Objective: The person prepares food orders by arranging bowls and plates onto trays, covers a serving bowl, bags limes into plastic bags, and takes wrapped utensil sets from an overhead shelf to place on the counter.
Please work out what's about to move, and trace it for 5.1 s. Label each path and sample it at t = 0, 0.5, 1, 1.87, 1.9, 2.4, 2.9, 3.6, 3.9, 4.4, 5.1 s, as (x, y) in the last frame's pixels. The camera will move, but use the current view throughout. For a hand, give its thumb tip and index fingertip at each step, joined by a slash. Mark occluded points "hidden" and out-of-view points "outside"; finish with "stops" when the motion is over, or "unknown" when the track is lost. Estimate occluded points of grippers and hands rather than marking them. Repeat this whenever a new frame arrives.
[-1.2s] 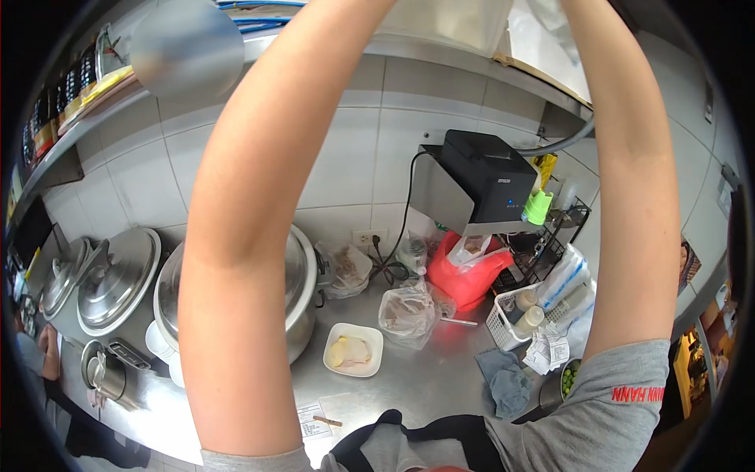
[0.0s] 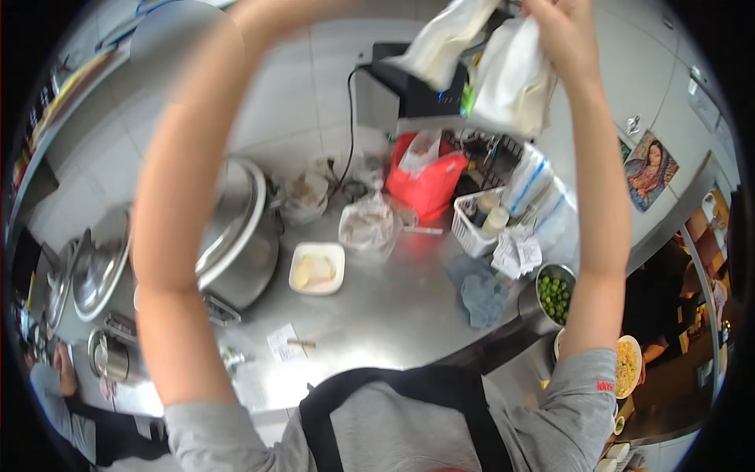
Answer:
paper order slip with wooden clothespin: (287, 343) (287, 343) (287, 343) (287, 343) (287, 343) (287, 343) (287, 343) (288, 342) (276, 340) (204, 348) (201, 343)
bundle of wrapped utensil sets: hidden (335, 357) (336, 365) (300, 405) (298, 404) (260, 406) (259, 401) (206, 362) stops
wrapped utensil set with white napkin: hidden (389, 334) (399, 310) (392, 305) (385, 302) (334, 323) (278, 399) hidden hidden hidden hidden
wrapped utensil set with white napkin: hidden (351, 341) (351, 341) (351, 341) (351, 341) (329, 353) hidden hidden hidden hidden hidden
wrapped utensil set with blue print: hidden hidden (394, 336) (280, 393) (277, 394) (240, 403) (241, 400) hidden hidden hidden hidden

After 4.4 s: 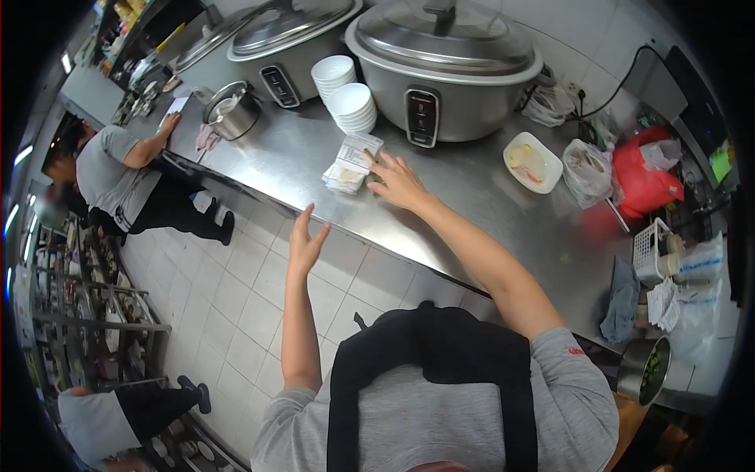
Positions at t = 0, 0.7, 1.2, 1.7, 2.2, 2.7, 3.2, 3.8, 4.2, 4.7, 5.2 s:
left hand: (326, 220)/(309, 200) (446, 244)/(450, 239) (526, 424)/(555, 422) (508, 450)/(527, 446) outside (451, 459)/(464, 460) (427, 383)/(431, 374) (436, 441)/(444, 437) (400, 459)/(406, 459) (364, 443)/(370, 445) (308, 399)/(313, 404)
right hand: (372, 181)/(373, 162) (562, 286)/(559, 290) (546, 396)/(545, 369) outside/(503, 453) outside outside outside outside (296, 384)/(296, 381) (312, 351)/(310, 345) (282, 274)/(284, 270)

